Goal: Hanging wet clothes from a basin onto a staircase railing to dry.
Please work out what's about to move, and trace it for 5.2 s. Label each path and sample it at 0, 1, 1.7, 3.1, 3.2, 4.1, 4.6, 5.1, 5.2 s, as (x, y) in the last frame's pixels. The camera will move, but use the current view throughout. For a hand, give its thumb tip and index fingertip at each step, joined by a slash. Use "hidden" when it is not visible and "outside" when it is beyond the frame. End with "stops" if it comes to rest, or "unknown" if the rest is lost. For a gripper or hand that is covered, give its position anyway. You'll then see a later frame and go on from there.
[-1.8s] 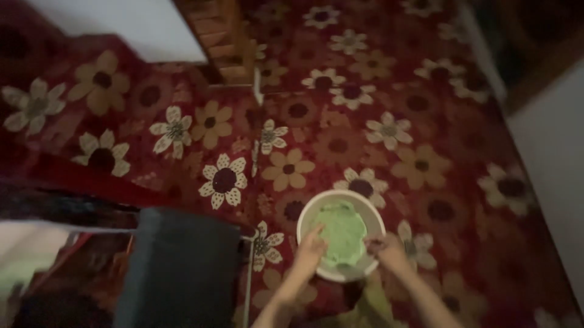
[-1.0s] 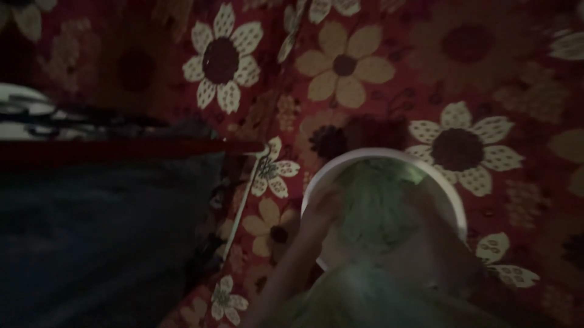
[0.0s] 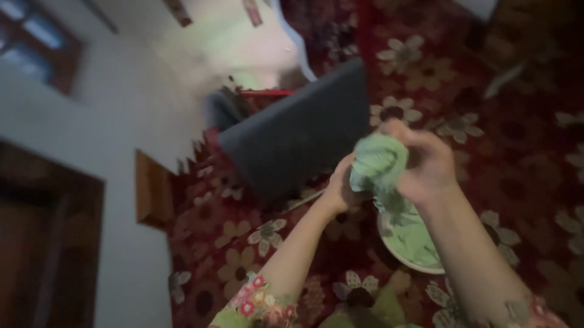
light green shirt: (379, 169) (121, 197) (87, 153) (94, 106) (114, 113) (144, 88) (153, 87) (136, 63) (136, 65)
left hand: (368, 182)/(360, 147) (42, 212)/(48, 201) (85, 154)/(86, 148) (49, 97)/(61, 81) (80, 108)/(95, 87) (109, 63)/(112, 62) (110, 76)/(112, 76) (98, 54)/(93, 49) (112, 63)/(109, 54)
right hand: (408, 139)/(399, 138) (23, 52)/(9, 34) (48, 103)/(48, 85) (122, 94)/(121, 84) (131, 90)/(132, 83) (167, 83)/(170, 77) (171, 56)/(174, 51) (159, 27)/(161, 26) (154, 32)/(153, 25)

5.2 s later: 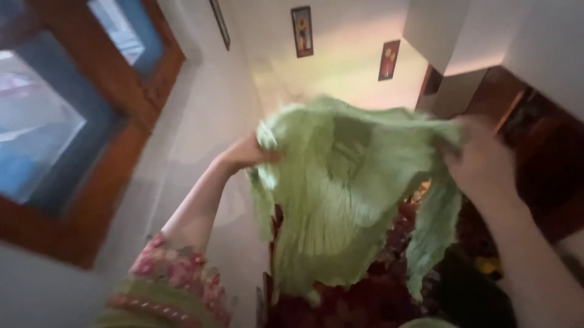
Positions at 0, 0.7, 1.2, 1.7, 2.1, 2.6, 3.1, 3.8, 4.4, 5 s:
light green shirt: (347, 182) (368, 156) (359, 134) (400, 149) (431, 169) (405, 221) (406, 232) (412, 217) (427, 205) (419, 202)
left hand: (279, 154)/(277, 132) (279, 111)/(282, 103) (300, 83)/(304, 81) (332, 59)/(335, 52) (421, 91)/(424, 67) (384, 209)/(388, 200) (380, 215)/(376, 216) (388, 195)/(384, 188) (432, 206)/(433, 200) (511, 277)/(529, 270)
right hand: (460, 136)/(467, 122) (482, 141)/(480, 138) (453, 156)/(473, 154) (467, 142)/(497, 126) (512, 150)/(531, 125) (421, 249)/(426, 256) (432, 261)/(436, 268) (421, 253)/(430, 252) (453, 238)/(475, 236) (539, 318)/outside

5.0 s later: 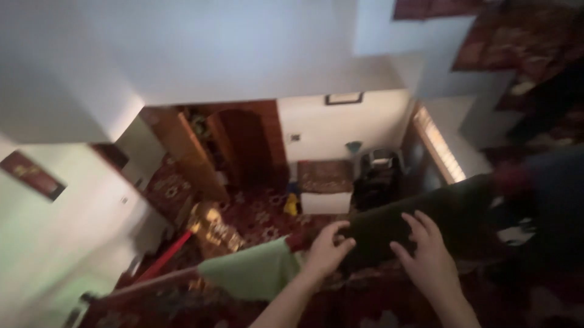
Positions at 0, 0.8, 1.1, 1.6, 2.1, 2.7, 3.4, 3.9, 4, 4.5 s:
left hand: (352, 238)/(345, 221) outside outside outside unknown
right hand: (391, 244)/(406, 214) outside outside outside unknown

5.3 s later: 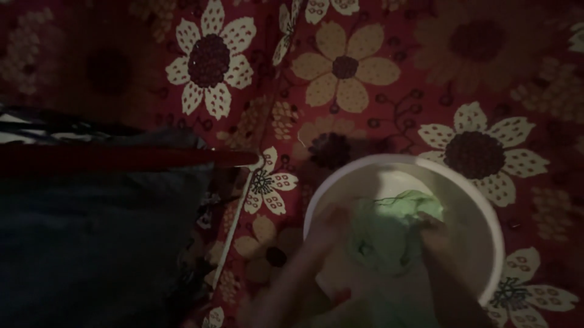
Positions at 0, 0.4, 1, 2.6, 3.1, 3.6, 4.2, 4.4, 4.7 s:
light green trousers: (390, 232) (398, 223) outside (373, 250) outside outside outside outside outside
cream plastic basin: (403, 244) (403, 244) (403, 244) (403, 174) outside outside outside outside outside
left hand: (346, 214)/(346, 206) (369, 267)/(375, 241) unknown
right hand: (408, 227)/(409, 224) (374, 270)/(376, 255) outside/(502, 281) (492, 236)/(496, 238) unknown

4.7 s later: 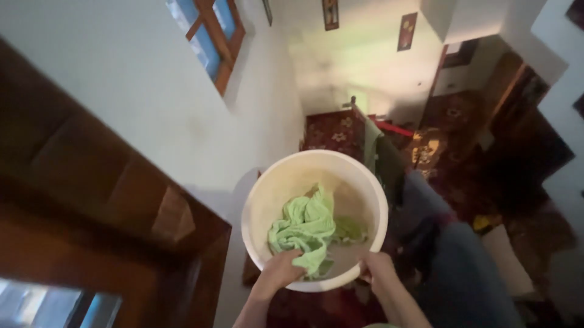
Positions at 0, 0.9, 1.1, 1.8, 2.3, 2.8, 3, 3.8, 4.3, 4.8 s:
light green trousers: (308, 230) (312, 155) (322, 142) (332, 113) (328, 104) (323, 104) (326, 108) (343, 133) (338, 156) (342, 164)
cream plastic basin: (315, 220) (318, 135) (328, 121) (339, 99) (339, 114) (332, 102) (332, 100) (345, 120) (338, 148) (336, 174)
left hand: (303, 269)/(300, 251) (293, 168)/(298, 164) (305, 150)/(310, 147) (324, 101)/(322, 97) (327, 89)/(328, 86) (320, 92)/(319, 90) (326, 97)/(325, 96) (344, 127)/(348, 128) (345, 148)/(347, 150) (346, 155)/(349, 157)
right hand: (361, 254)/(359, 254) (348, 180)/(350, 183) (356, 163)/(356, 168) (360, 143)/(360, 145) (357, 148)/(358, 152) (347, 138)/(348, 143) (347, 136)/(350, 140) (346, 171)/(346, 176) (326, 192)/(325, 196) (317, 206)/(316, 211)

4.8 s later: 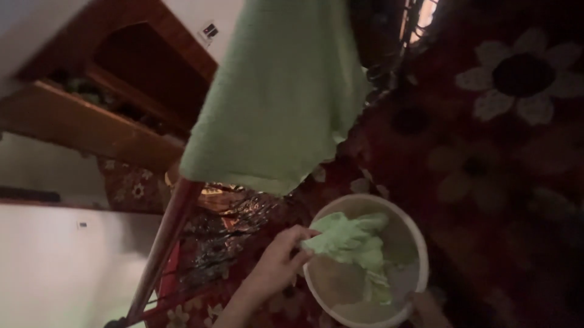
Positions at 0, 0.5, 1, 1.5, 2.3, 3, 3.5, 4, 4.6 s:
light green trousers: (354, 246) (360, 254) (339, 207) outside (89, 269) (144, 226) (19, 204) (82, 241) (168, 235)
left hand: (312, 250)/(314, 236) (335, 245)/(338, 234) (312, 212)/(328, 200) unknown
right hand: (406, 288)/(410, 284) (378, 240)/(385, 224) (284, 152)/(297, 138) unknown

